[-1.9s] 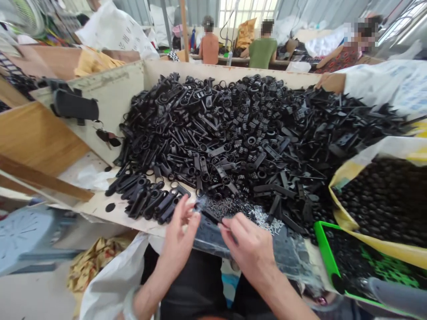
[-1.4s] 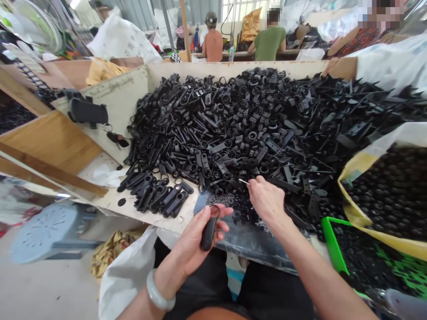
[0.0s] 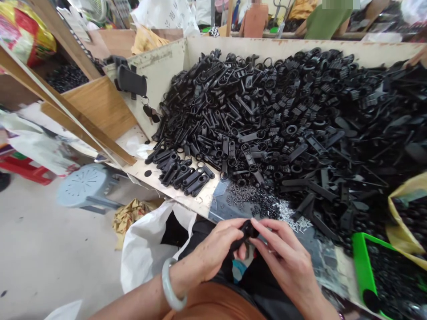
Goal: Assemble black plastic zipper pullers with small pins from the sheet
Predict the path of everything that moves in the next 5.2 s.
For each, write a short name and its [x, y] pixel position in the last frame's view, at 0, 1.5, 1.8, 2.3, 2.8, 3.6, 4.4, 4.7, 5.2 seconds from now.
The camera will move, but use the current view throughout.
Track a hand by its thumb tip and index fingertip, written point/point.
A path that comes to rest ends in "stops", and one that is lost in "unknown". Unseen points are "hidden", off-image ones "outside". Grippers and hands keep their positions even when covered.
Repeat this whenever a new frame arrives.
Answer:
black plastic zipper puller: [243, 234] [241, 232] [244, 228] [238, 227] [229, 246] [219, 207] [215, 198] [224, 200] [232, 209]
thin metal pick tool: [263, 240] hidden [266, 226] [257, 234] [248, 241] [279, 223] [264, 217] [257, 212] [268, 223]
small black plastic ring piece: [249, 228] [245, 227] [247, 225] [242, 222] [234, 236] hidden hidden hidden hidden
left hand: [246, 233]/[258, 238] [251, 231]/[256, 231] [243, 232]/[252, 215] [249, 234]/[245, 226] [248, 251]/[244, 249] [218, 206]/[221, 208] [226, 195]/[218, 205] [240, 197]/[230, 207] [248, 207]/[238, 219]
right hand: [259, 238]/[251, 222] [253, 228]/[243, 217] [251, 223]/[242, 213] [251, 222]/[241, 212] [239, 237]/[230, 226] [269, 217]/[264, 219] [254, 208]/[250, 210] [246, 204]/[242, 208] [252, 214]/[247, 215]

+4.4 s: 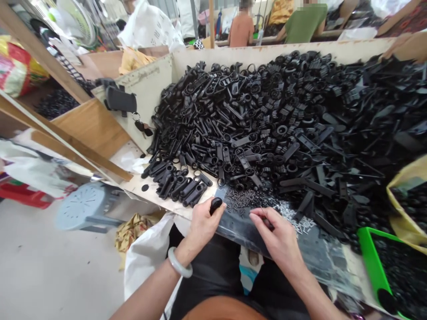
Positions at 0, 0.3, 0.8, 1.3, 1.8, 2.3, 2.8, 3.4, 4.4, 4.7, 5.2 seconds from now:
black plastic zipper puller: [214, 207] [223, 209] [233, 218] [221, 227] [224, 230] [228, 231] [232, 235] [242, 246] [247, 239] [245, 236] [242, 234]
thin metal pick tool: [266, 222] [258, 218] [270, 229] [266, 217] [270, 234] [264, 242] [269, 244] [273, 243] [267, 248] [267, 255] [260, 247]
left hand: [225, 203]/[218, 215] [239, 204]/[230, 215] [248, 215]/[240, 228] [239, 225]/[233, 232] [243, 222]/[236, 229] [247, 225]/[239, 235] [251, 229]/[241, 236] [259, 237]/[255, 246] [252, 258]/[252, 240] [254, 247]/[252, 241] [251, 234]/[250, 231]
right hand: [255, 214]/[251, 216] [246, 211]/[243, 216] [253, 221]/[249, 222] [256, 212]/[252, 212] [258, 225]/[255, 228] [253, 232]/[248, 234] [253, 234]/[249, 233] [261, 237]/[260, 236] [256, 241]/[253, 245] [257, 246]/[250, 244] [262, 249]/[250, 231]

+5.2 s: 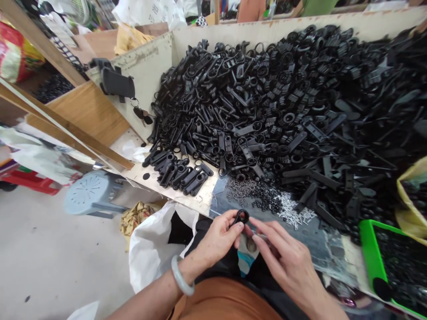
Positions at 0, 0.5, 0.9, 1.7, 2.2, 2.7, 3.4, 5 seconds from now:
black plastic zipper puller: [240, 222] [239, 220] [239, 220] [238, 219] [238, 221] [222, 213] [231, 214] [244, 223]
thin metal pick tool: [258, 235] [249, 228] [249, 228] [247, 225] [248, 230] [284, 213] [349, 183] [285, 213]
left hand: [249, 222]/[249, 220] [248, 222]/[248, 221] [247, 221]/[247, 220] [244, 221]/[245, 220] [242, 225]/[245, 220] [230, 206]/[224, 204] [236, 208]/[238, 203] [253, 233]/[252, 216]
right hand: [259, 237]/[248, 220] [264, 238]/[247, 224] [260, 237]/[245, 223] [268, 238]/[247, 222] [269, 247]/[250, 234] [288, 171]/[280, 169] [327, 171]/[320, 168] [261, 224]/[264, 210]

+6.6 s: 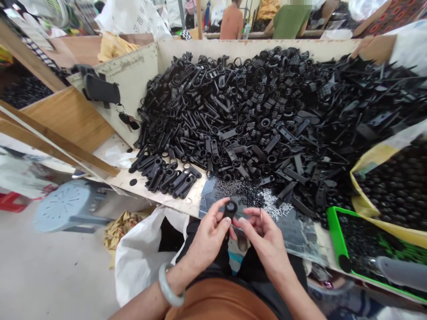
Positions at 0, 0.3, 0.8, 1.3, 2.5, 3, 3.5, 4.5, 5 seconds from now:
black plastic zipper puller: [230, 216] [228, 228] [181, 177] [182, 178] hidden hidden hidden hidden hidden
black plastic zipper puller: [193, 171] [193, 171] [193, 171] [203, 174] [222, 223] [220, 220] [225, 216] [233, 229] [234, 237]
thin metal pick tool: [260, 216] [243, 219] [221, 182] [222, 179] [236, 206] [262, 177] [271, 180] [255, 237] [252, 235]
small black plastic ring piece: hidden hidden hidden hidden hidden hidden [261, 178] [238, 223] [235, 236]
left hand: [234, 216]/[230, 198] [226, 241]/[222, 202] [179, 178]/[180, 174] [183, 179]/[180, 167] [226, 211]/[227, 208] [222, 208]/[229, 205] [227, 206]/[229, 202] [243, 228]/[248, 222] [236, 239]/[244, 236]
right hand: [236, 218]/[241, 217] [221, 230]/[229, 237] [216, 183]/[212, 180] [212, 180]/[209, 182] [243, 204]/[238, 204] [257, 176]/[254, 177] [262, 179]/[259, 175] [251, 228]/[238, 225] [237, 239]/[231, 226]

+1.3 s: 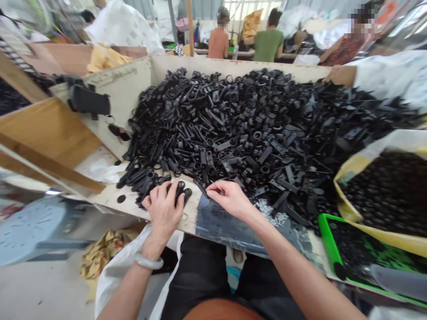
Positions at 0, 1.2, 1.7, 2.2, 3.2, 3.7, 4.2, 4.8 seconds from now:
black plastic zipper puller: [201, 188] [224, 241] [222, 238] [227, 233] [237, 248] [237, 257] [230, 244] [228, 245]
thin metal pick tool: [221, 192] [235, 220] [260, 189] [270, 192] [261, 257] [256, 253] [259, 237] [250, 239]
small black plastic ring piece: hidden hidden hidden [260, 190] [242, 240] [239, 255] [234, 238] [231, 238]
left hand: [181, 193]/[177, 180] [228, 228]/[228, 224] [223, 224]/[230, 221] [229, 222]/[230, 217] [247, 246]/[251, 239] [241, 259]/[248, 254] [238, 252]/[234, 232] [243, 250]/[237, 238]
right hand: [211, 193]/[208, 196] [243, 217]/[237, 217] [255, 188]/[252, 189] [261, 192]/[257, 187] [255, 246]/[242, 243] [242, 258]/[233, 243] [239, 239]/[234, 230] [234, 240]/[227, 228]

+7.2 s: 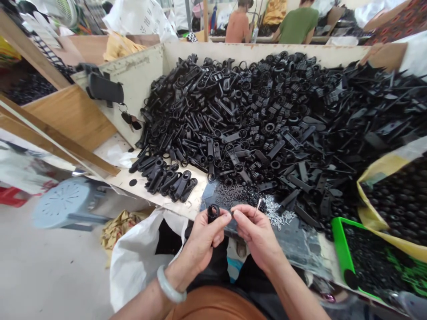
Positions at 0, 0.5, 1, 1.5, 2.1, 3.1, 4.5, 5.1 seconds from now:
black plastic zipper puller: [213, 215] [216, 219] [222, 227] [228, 236] [234, 231] [228, 229] [227, 224] [217, 219]
thin metal pick tool: [258, 205] [263, 211] hidden hidden [258, 240] [248, 241] [237, 235] hidden

